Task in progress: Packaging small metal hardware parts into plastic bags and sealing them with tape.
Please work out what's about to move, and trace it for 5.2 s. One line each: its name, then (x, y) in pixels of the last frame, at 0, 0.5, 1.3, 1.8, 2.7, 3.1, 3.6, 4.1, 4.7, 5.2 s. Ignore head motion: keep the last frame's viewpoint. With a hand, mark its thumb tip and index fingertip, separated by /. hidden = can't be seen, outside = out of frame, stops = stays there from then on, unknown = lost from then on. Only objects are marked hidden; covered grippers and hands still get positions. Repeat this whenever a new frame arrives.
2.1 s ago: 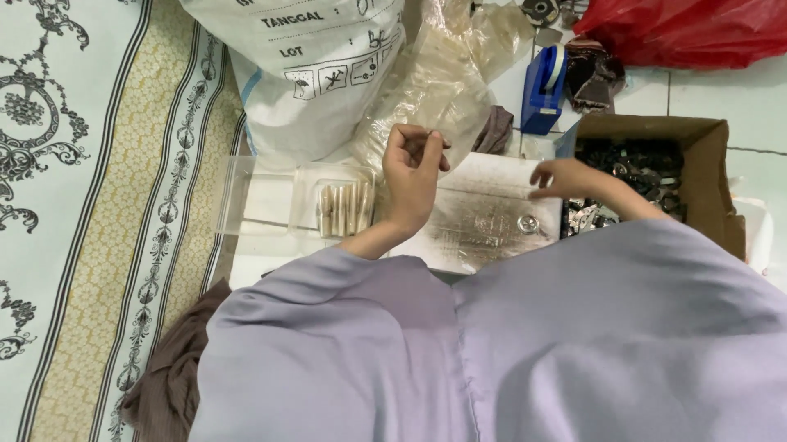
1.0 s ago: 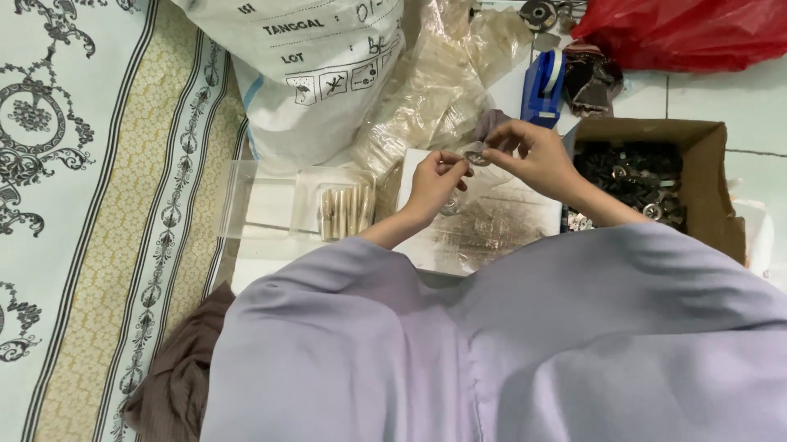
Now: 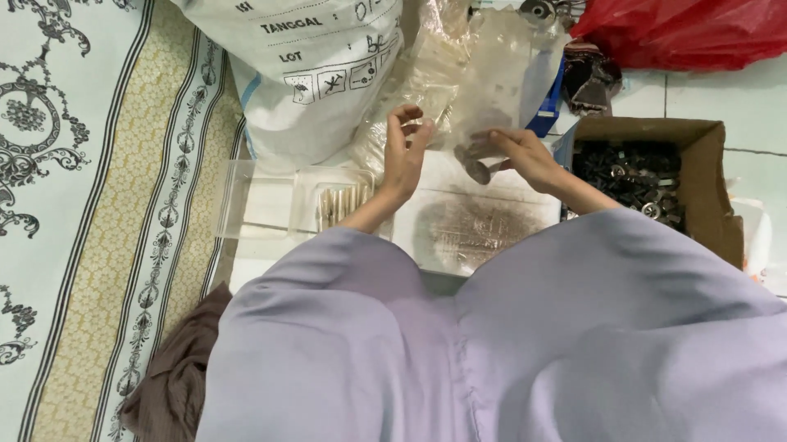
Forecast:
clear plastic bag: (502, 96) (461, 106) (466, 129) (460, 129) (508, 92) (521, 99) (473, 186) (469, 176) (468, 181) (470, 185)
round metal part: (477, 172) (484, 174) (475, 185) (481, 164) (480, 172) (469, 175) (479, 227) (477, 218) stops
left hand: (431, 120)/(418, 106) (459, 169)/(464, 158) (459, 183)/(463, 174) (462, 172)/(463, 165) (465, 158)/(458, 157) (456, 165)/(451, 158) (460, 190)/(464, 191) (454, 158)/(459, 150) (437, 148)/(441, 140) (449, 159)/(448, 152)
right hand: (486, 132)/(473, 137) (482, 148)/(475, 135) (480, 182)/(476, 174) (492, 158)/(488, 146) (502, 146)/(495, 135) (499, 150)/(493, 142) (487, 175)/(476, 185) (487, 149)/(478, 147) (497, 142)/(497, 131) (506, 157)/(502, 150)

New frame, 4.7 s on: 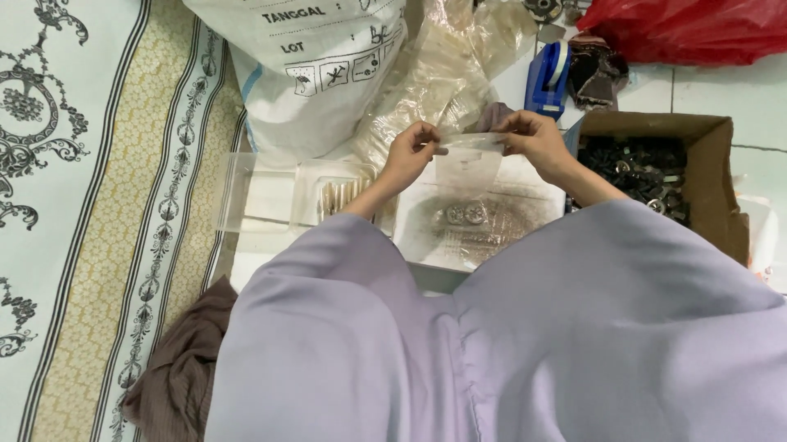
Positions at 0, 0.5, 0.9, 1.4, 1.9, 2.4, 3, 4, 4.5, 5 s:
clear plastic bag: (467, 178) (470, 182) (470, 185) (470, 189) (469, 189) (468, 191) (467, 194) stops
left hand: (436, 145)/(441, 137) (448, 157)/(448, 149) (448, 154)/(447, 135) (440, 160)/(450, 162) (449, 166)/(448, 141) (446, 167)/(451, 165) (448, 170)/(448, 162) (444, 179)/(448, 175) (446, 185)/(450, 169) (448, 190)/(445, 184)
right hand: (496, 139)/(497, 128) (506, 154)/(502, 147) (499, 156)/(502, 146) (509, 153)/(492, 157) (499, 161)/(495, 147) (500, 170)/(494, 169) (496, 168)/(491, 161) (495, 177)/(488, 173) (492, 179)/(488, 168) (492, 187)/(484, 183)

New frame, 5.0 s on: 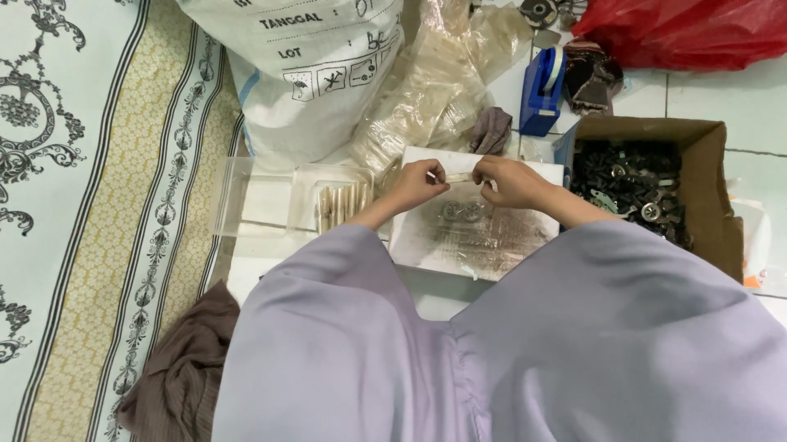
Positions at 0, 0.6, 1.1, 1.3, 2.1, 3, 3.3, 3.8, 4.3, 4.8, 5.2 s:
clear plastic bag: (461, 198) (460, 200) (460, 201) (460, 199) (461, 171) (454, 167) (452, 167) (457, 167) (456, 167) (455, 164) (449, 158)
round metal part: (472, 211) (470, 209) (470, 209) (470, 209) (473, 195) (468, 186) (466, 186) (468, 185) (471, 183) (467, 179) (461, 175)
left hand: (444, 188)/(440, 183) (442, 188)/(442, 181) (444, 196)/(446, 188) (442, 192)/(446, 176) (450, 148)/(451, 154) (445, 151)/(454, 157) (456, 158)/(444, 176) (463, 161)/(463, 158) (455, 157)/(459, 163) (451, 156)/(452, 159) (444, 145)/(441, 146)
right hand: (487, 185)/(480, 182) (481, 183)/(477, 175) (481, 192)/(473, 181) (478, 189)/(476, 174) (472, 158)/(472, 152) (485, 149)/(475, 148) (482, 162)/(475, 159) (474, 163)/(477, 156) (478, 152)/(474, 162) (474, 166)/(476, 165) (464, 157)/(467, 160)

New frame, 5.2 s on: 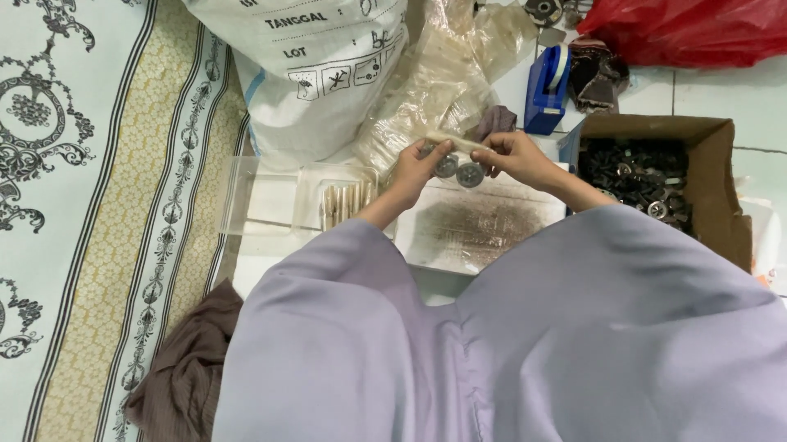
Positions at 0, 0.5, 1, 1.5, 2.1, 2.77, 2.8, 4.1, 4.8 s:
clear plastic bag: (457, 157) (457, 158) (455, 155) (471, 159) (500, 179) (491, 191) stops
left hand: (452, 144)/(450, 144) (457, 156)/(454, 149) (455, 147)/(450, 147) (479, 152)/(470, 150) (511, 172)/(496, 172) (487, 186)/(491, 186) (488, 186)/(491, 187) (492, 180)/(488, 180) (493, 180)/(487, 182)
right hand: (473, 156)/(476, 159) (477, 158)/(476, 152) (472, 159)/(473, 146) (484, 153)/(482, 149) (555, 138)/(562, 130) (549, 131)/(555, 139) (550, 131)/(556, 139) (551, 129)/(548, 134) (539, 146)/(537, 148)

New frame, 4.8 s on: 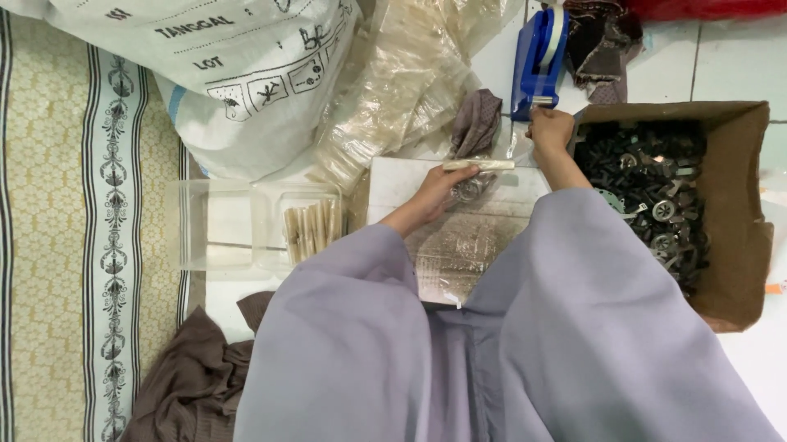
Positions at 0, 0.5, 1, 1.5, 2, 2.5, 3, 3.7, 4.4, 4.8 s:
clear plastic bag: (477, 176) (474, 177) (475, 177) (476, 178) (454, 151) (443, 156) (433, 158) (427, 162) (429, 156) (436, 155)
strip of clear tape: (541, 107) (539, 107) (540, 108) (514, 118) (502, 120) (459, 150) (439, 150) hidden hidden hidden
left hand: (479, 167)/(475, 164) (479, 169)/(475, 165) (477, 169)/(474, 166) (479, 168)/(474, 166) (459, 147)/(443, 152) (443, 152)/(439, 144) (428, 152)/(431, 147) (432, 161)/(430, 158) (426, 148)/(428, 148) (430, 146)/(432, 139)
right hand: (536, 110)/(534, 113) (543, 112)/(543, 112) (540, 110)/(539, 113) (531, 124)/(527, 126) (509, 126)/(508, 119) (467, 154)/(464, 145) (444, 160)/(441, 151) (431, 156)/(448, 142) (433, 164)/(465, 112) (452, 162)/(449, 148)

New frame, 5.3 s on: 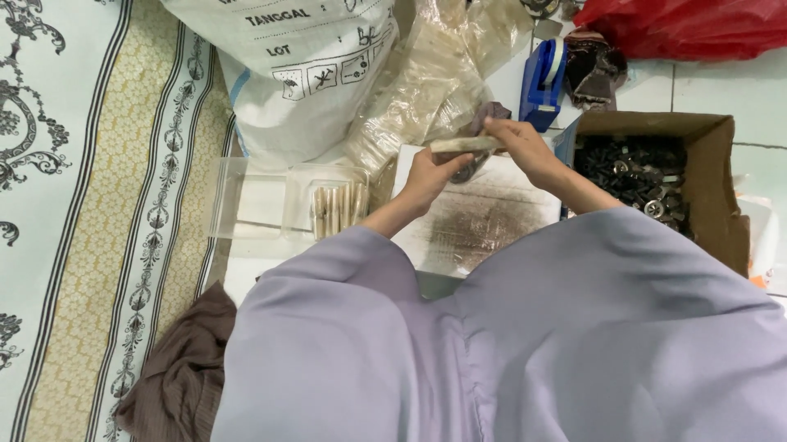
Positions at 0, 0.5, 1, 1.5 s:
clear plastic bag: (465, 152) (461, 150) (460, 141) (397, 169)
round metal part: hidden (474, 161) (479, 152) (417, 170)
left hand: (477, 157)/(466, 147) (449, 138)/(451, 138) (446, 149)/(442, 145) (396, 182)/(388, 172)
right hand: (484, 120)/(476, 136) (477, 125)/(470, 130) (486, 144)/(486, 138) (425, 162)/(420, 150)

